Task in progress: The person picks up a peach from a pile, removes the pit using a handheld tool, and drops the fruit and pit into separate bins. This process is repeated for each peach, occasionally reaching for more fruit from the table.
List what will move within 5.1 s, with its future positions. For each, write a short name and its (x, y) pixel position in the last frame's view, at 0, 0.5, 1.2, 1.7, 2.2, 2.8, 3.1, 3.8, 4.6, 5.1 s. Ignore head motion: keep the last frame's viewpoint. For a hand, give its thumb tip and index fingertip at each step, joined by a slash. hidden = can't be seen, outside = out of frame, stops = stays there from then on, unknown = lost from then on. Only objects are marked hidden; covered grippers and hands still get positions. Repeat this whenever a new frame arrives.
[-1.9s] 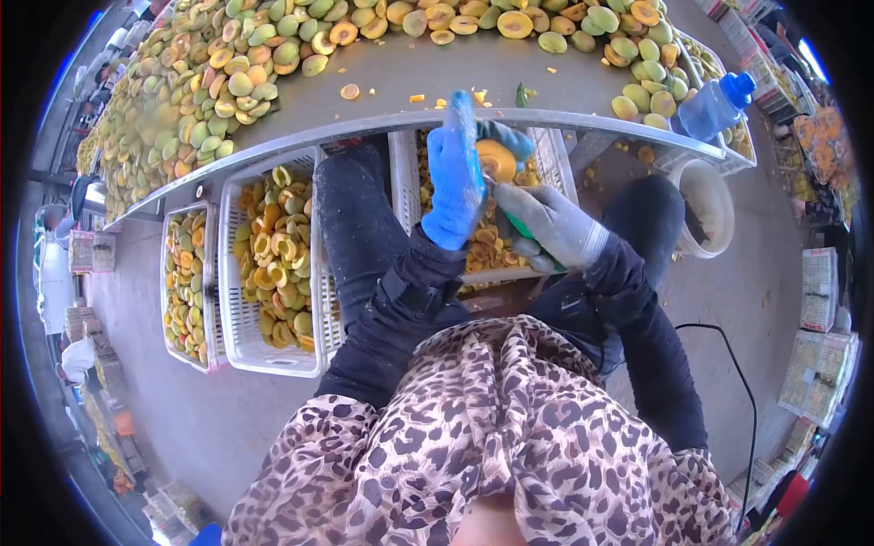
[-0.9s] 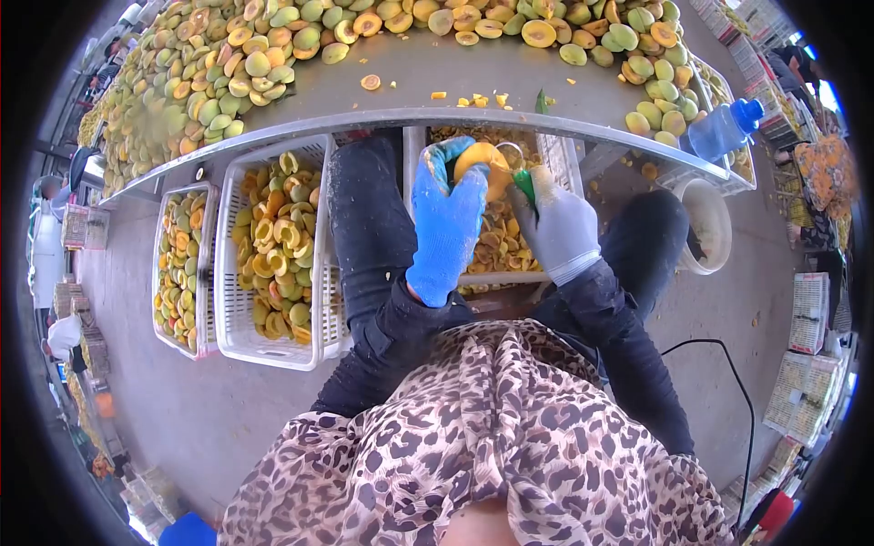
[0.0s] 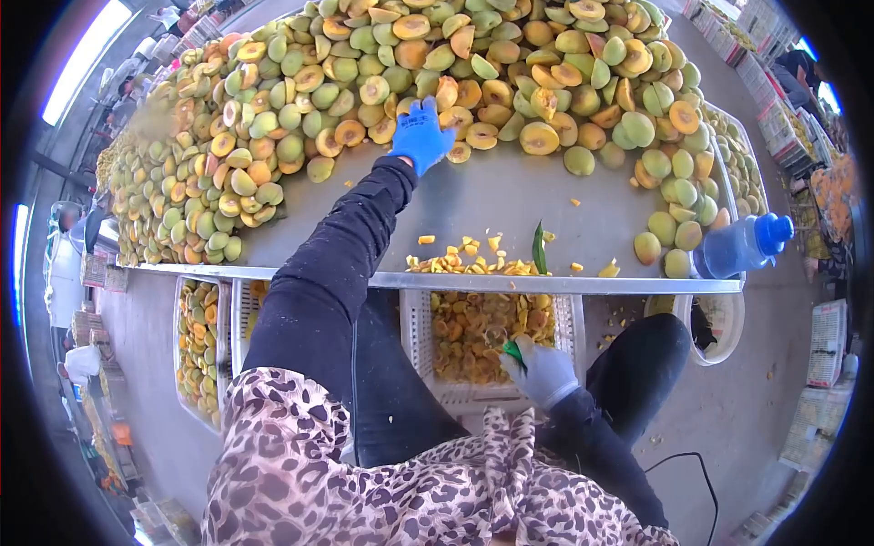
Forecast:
green-handled pitting tool: (513, 351) (500, 318) (462, 398) (472, 439) (481, 442) (481, 436) (510, 362) (535, 349) hidden hidden
yellow peach half: (425, 126) (435, 263) (436, 384) (472, 354) (464, 365) (453, 380) (435, 345) hidden hidden hidden
left hand: (455, 130)/(430, 103) (406, 232)/(456, 240) (386, 370)/(448, 350) (468, 355)/(471, 306) (457, 389)/(491, 391) (416, 368)/(463, 363) (399, 326)/(419, 314) (314, 364)/(303, 361) (442, 124)/(444, 102) (442, 159)/(444, 131)
right hand: (503, 355)/(519, 350) (483, 334)/(500, 318) (449, 413)/(452, 398) (461, 432)/(482, 451) (474, 427)/(496, 458) (480, 417)/(487, 461) (490, 369)/(510, 371) (526, 351)/(542, 351) (504, 375)/(516, 373) (507, 381)/(517, 378)

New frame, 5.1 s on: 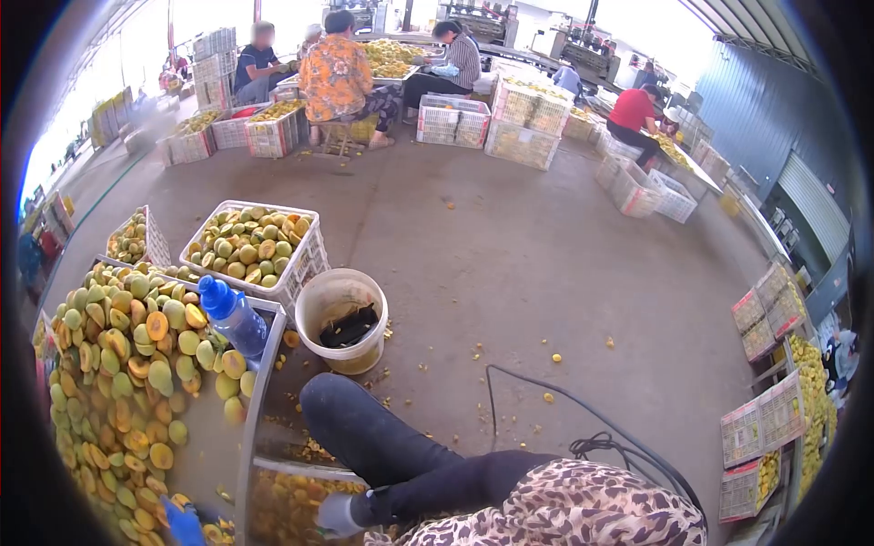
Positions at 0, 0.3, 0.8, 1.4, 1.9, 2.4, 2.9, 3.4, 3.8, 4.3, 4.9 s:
green-handled pitting tool: hidden (314, 526) (296, 493) (251, 518) outside outside outside (292, 518) outside outside outside
yellow peach half: hidden (182, 503) (188, 539) (210, 522) outside outside outside outside outside outside outside
left hand: (179, 505)/(159, 492) (187, 511)/(173, 500) outside (195, 532)/(198, 517) outside outside outside outside outside outside outside
right hand: (328, 534)/(333, 524) (322, 526)/(331, 516) (295, 501)/(302, 499) (256, 528)/(263, 522) outside outside outside (299, 534)/(302, 515) outside outside outside

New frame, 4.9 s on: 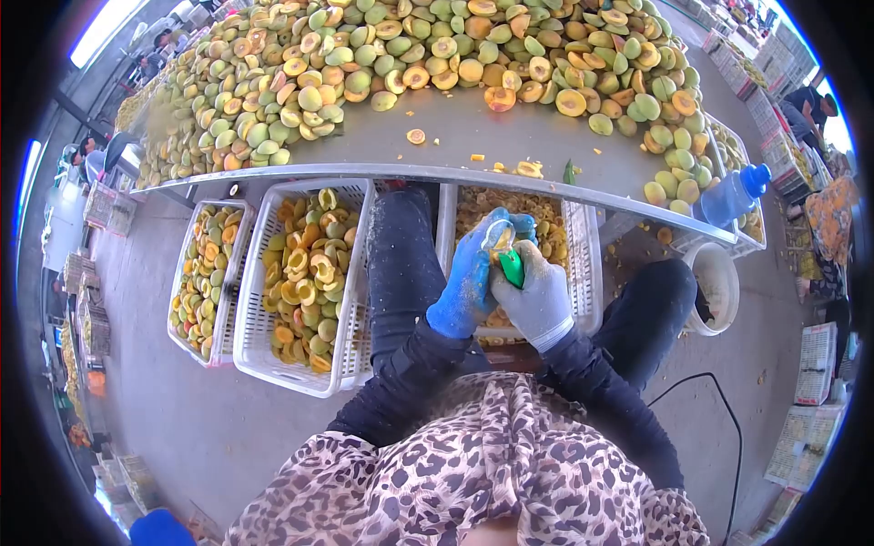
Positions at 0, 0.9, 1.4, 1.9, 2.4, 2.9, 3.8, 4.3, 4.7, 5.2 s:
green-handled pitting tool: (511, 263) (541, 263) (548, 241) (546, 179) (533, 227) (539, 260) (529, 268) (527, 268) (513, 269) (514, 284)
reddish-orange peach half: (500, 98) (500, 98) (509, 104) (528, 152) (532, 193) (532, 208) (525, 226) (527, 235) (525, 240) (514, 245)
left hand: (499, 223)/(525, 220) (419, 146)/(411, 124) (518, 98)/(507, 94) (486, 108)/(538, 126) (510, 149)/(533, 172) (525, 194)/(526, 146) (492, 194)/(525, 187) (501, 221)/(522, 201) (494, 222)/(523, 211) (485, 221)/(510, 222)
right hand: (497, 271)/(507, 260) (532, 271)/(546, 271) (542, 247)/(554, 245) (545, 186)/(550, 187) (534, 230)/(513, 252) (550, 242)/(530, 267) (547, 243)/(524, 293) (538, 250)/(532, 294) (529, 248)/(513, 293) (526, 262)/(512, 310)

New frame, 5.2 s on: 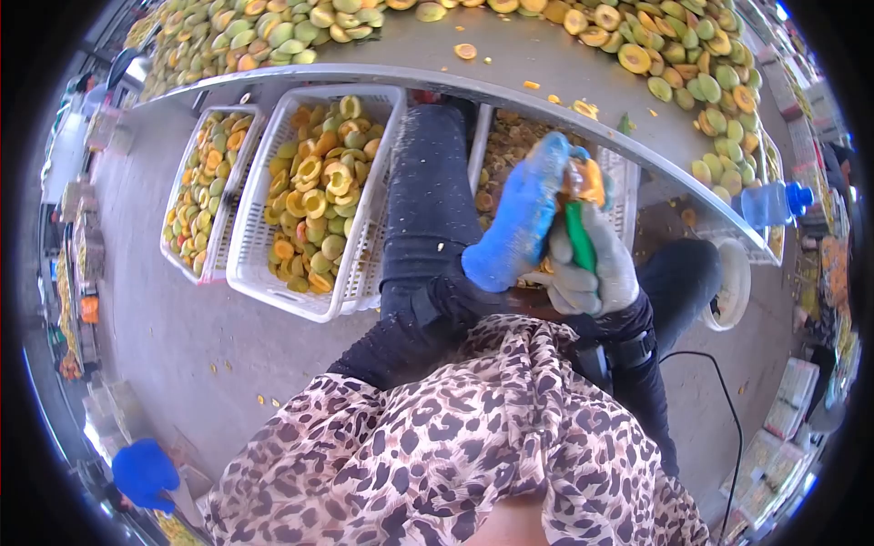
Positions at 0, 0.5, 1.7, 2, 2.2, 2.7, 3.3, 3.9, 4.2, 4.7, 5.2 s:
green-handled pitting tool: (576, 225) (576, 218) (648, 195) (649, 188) (654, 191) (637, 168) (622, 209) (613, 231) (608, 236) (599, 227) (601, 232)
yellow peach half: hidden hidden hidden hidden (623, 51) (623, 142) (623, 162) (625, 186) (614, 187) (587, 179) (485, 125)
large yellow-green peach half: (634, 59) (634, 59) (634, 59) (625, 75) (617, 94) (622, 82) stops
left hand: (555, 148)/(579, 156) (557, 150)/(579, 169) (642, 22)/(637, 8) (641, 62)/(642, 42) (642, 67)/(634, 61) (587, 75)/(629, 98) (567, 89)/(641, 126) (617, 107)/(634, 163) (606, 106)/(632, 176) (584, 120)/(617, 145) (474, 86)/(502, 87)
right hand: (593, 204)/(569, 254) (594, 203)/(572, 244) (644, 198)/(642, 197) (646, 190)/(645, 187) (652, 194)/(649, 192) (641, 173)/(629, 183) (633, 202)/(607, 241) (627, 210)/(603, 261) (615, 219)/(603, 267) (614, 206)/(595, 256) (606, 213)/(582, 250)

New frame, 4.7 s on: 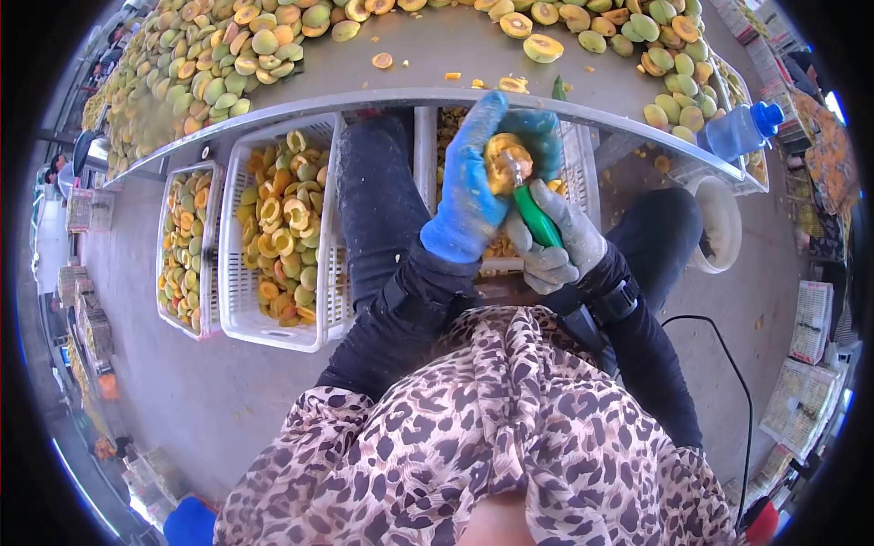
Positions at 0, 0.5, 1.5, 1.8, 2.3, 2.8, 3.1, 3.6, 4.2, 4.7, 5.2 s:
green-handled pitting tool: (529, 207) (541, 209) (552, 193) (576, 164) (561, 141) (547, 161) (538, 208) (537, 220) (559, 198) (522, 172) (520, 162)
yellow peach half: (505, 161) (403, 133) hidden hidden hidden hidden hidden hidden hidden hidden hidden
large yellow-green peach half: (542, 48) (542, 48) (554, 45) (566, 54) (536, 114) (521, 129) (522, 147) (521, 172) (446, 132) (457, 160) (479, 225)
left hand: (484, 102)/(532, 116) (382, 98)/(410, 91) (555, 45)/(539, 25) (566, 49)/(557, 48) (496, 70)/(544, 77) (530, 104)/(527, 86) (510, 92)/(548, 104) (530, 104)/(557, 150) (404, 104)/(444, 86) (423, 120)/(470, 126) (491, 200)/(502, 212)
right hand: (541, 180)/(530, 239) (540, 189)/(527, 232) (548, 198)/(551, 197) (577, 168)/(574, 168) (557, 150)/(558, 158) (532, 166)/(547, 170) (538, 172)/(539, 222) (546, 184)/(542, 251) (552, 184)/(531, 224) (514, 184)/(528, 173) (527, 171)/(546, 161)

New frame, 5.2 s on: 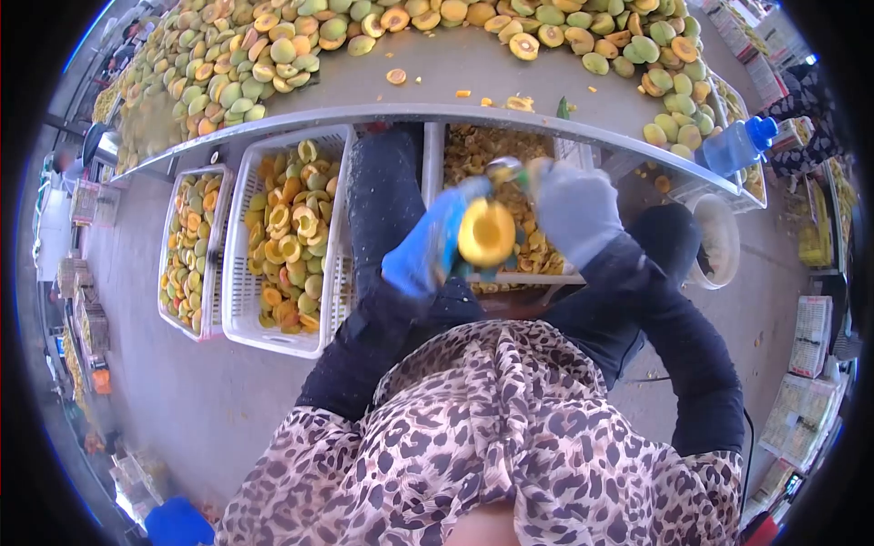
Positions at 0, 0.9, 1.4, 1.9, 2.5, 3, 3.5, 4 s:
green-handled pitting tool: (526, 176) (554, 204) (587, 118) (552, 156) (544, 198) (557, 220) (558, 223) (537, 162)
yellow peach half: (524, 46) (539, 48) (574, 84) (532, 128) (532, 149) (545, 163) (487, 140) (489, 160)
left hand: (499, 208)/(508, 221) (548, 48)/(534, 37) (550, 60)/(568, 64) (501, 90)/(541, 95) (494, 104)/(538, 118) (537, 108)/(567, 139) (465, 111)/(505, 111) (469, 126)/(505, 135)
right hand: (532, 184)/(550, 175) (549, 208)/(561, 209) (590, 121)/(583, 127) (550, 161)/(548, 168) (550, 180)/(542, 227) (557, 189)/(557, 245) (565, 190)/(552, 245) (529, 172)/(550, 167)

